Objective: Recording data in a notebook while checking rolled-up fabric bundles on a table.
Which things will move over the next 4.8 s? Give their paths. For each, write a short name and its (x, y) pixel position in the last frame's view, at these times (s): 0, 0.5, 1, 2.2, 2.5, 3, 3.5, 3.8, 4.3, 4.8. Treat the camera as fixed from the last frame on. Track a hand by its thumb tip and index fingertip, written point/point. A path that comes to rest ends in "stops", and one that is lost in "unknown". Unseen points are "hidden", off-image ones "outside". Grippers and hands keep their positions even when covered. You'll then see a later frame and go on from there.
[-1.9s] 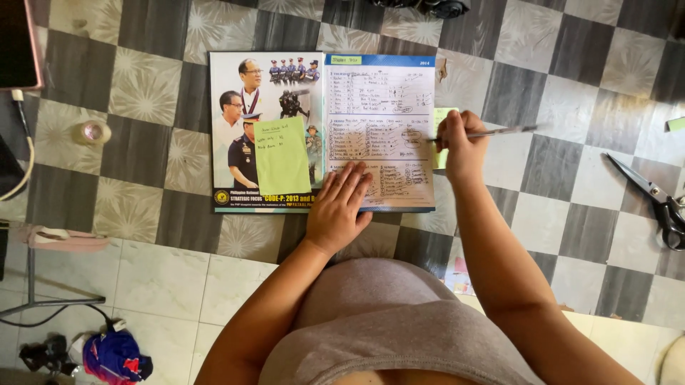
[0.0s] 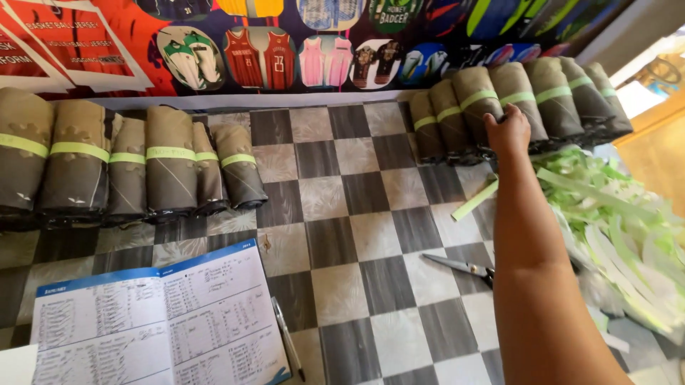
ballpoint pen: (287, 338) (287, 338) (287, 338) (300, 344) (316, 330) (332, 334) (318, 330) (275, 341) (243, 319) (292, 313)
blue-edged planner notebook: (163, 326) (163, 326) (171, 349) (167, 341) stops
olive fabric roll with green band: (478, 98) (480, 100) (436, 87) (283, 186) stops
right hand: (487, 115)/(509, 105) (468, 117)/(513, 103) (427, 109)/(466, 81) (293, 360)/(305, 336) (316, 348)/(328, 340) (316, 326)/(322, 324) (305, 317)/(304, 304) (235, 320)/(243, 322) (210, 311)/(219, 326) (284, 295)/(287, 308)

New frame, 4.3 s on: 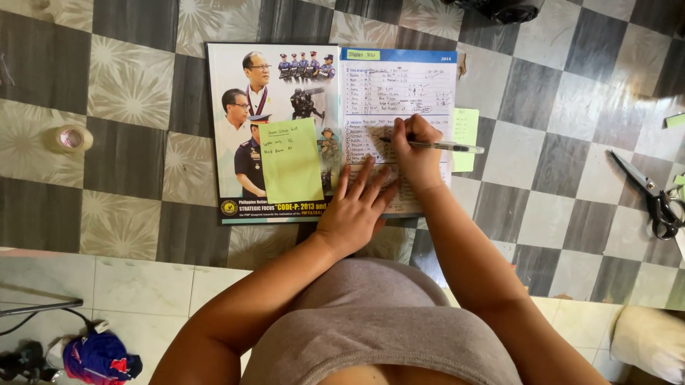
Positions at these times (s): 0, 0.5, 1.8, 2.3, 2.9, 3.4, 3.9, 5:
ballpoint pen: (432, 144) (472, 158) (486, 176) (486, 176) (486, 176) (484, 168) (537, 209) (477, 160)
left hand: (387, 216)/(397, 186) (391, 219)/(407, 185) (398, 216)/(390, 190) (414, 216)/(422, 185) (413, 213)/(424, 184) (405, 215)/(411, 187) (395, 218)/(403, 191) (386, 218)/(399, 184)
right hand: (399, 122)/(405, 142) (477, 136)/(473, 151) outside outside outside (471, 200)/(490, 203) (496, 184)/(506, 184) (438, 131)/(429, 151)

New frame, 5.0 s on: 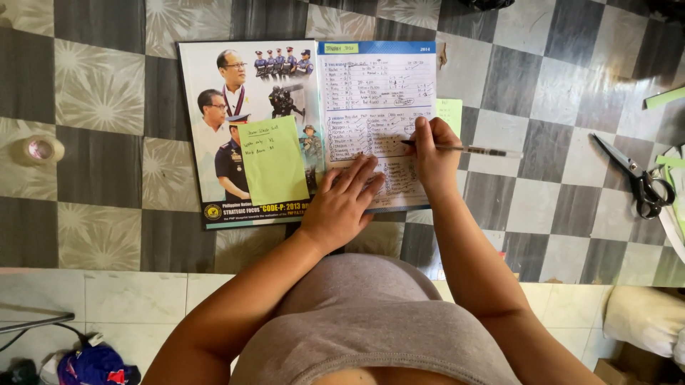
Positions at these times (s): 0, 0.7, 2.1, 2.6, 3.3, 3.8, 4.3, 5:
ballpoint pen: (462, 148) (444, 145) outside outside (655, 36) (609, 110) (528, 163) (451, 139)
left hand: (373, 212)/(384, 177) (373, 211)/(385, 178) (417, 221)/(401, 181) (399, 213)/(409, 180) (407, 210)/(406, 181) (402, 211)/(404, 184) (400, 213)/(406, 183) (398, 212)/(409, 184)
right hand: (421, 120)/(413, 141) (418, 118)/(418, 145) outside outside outside (614, 97)/(578, 88) (490, 126)/(487, 128) (425, 119)/(430, 138)

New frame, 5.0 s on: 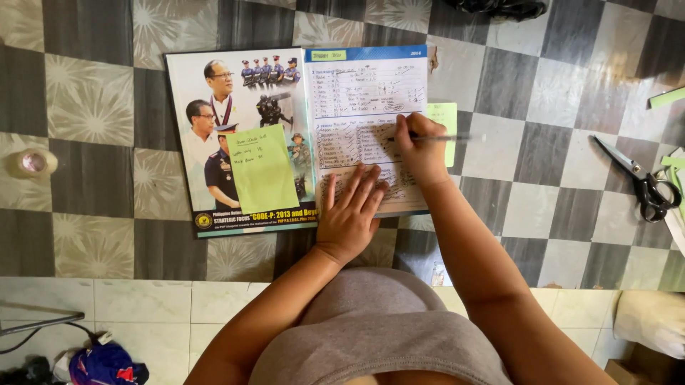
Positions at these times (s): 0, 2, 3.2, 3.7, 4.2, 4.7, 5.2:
ballpoint pen: (430, 138) outside (623, 62) (526, 184) (493, 191) (487, 185) (483, 185)
olive fabric roll with green band: hidden outside (569, 32) stops
left hand: (377, 212)/(386, 185) (385, 213)/(378, 193) (391, 218)/(406, 192) (386, 224)/(398, 200) (381, 227)/(390, 201) stops
right hand: (403, 119)/(408, 138) outside (647, 13)/outside (525, 151)/(492, 129) (490, 155)/(490, 140) (490, 149)/(490, 138) (486, 147)/(485, 137)

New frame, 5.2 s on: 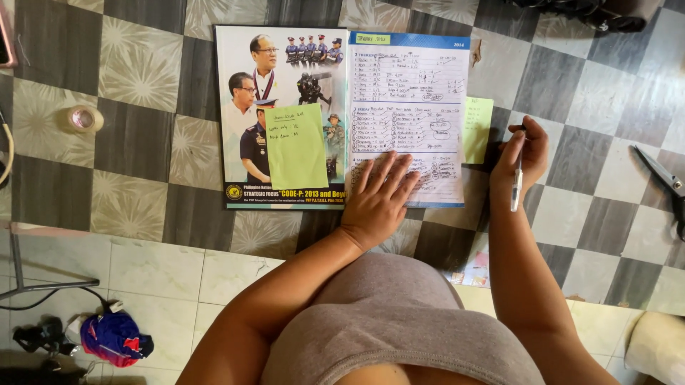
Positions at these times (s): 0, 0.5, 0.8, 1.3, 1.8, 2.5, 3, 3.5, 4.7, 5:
left hand: (404, 204)/(418, 174) (404, 205)/(419, 175) (404, 205)/(420, 171) (388, 196)/(403, 165) (298, 203)/(303, 189) (283, 195)/(287, 174) (277, 196)/(287, 174) stops

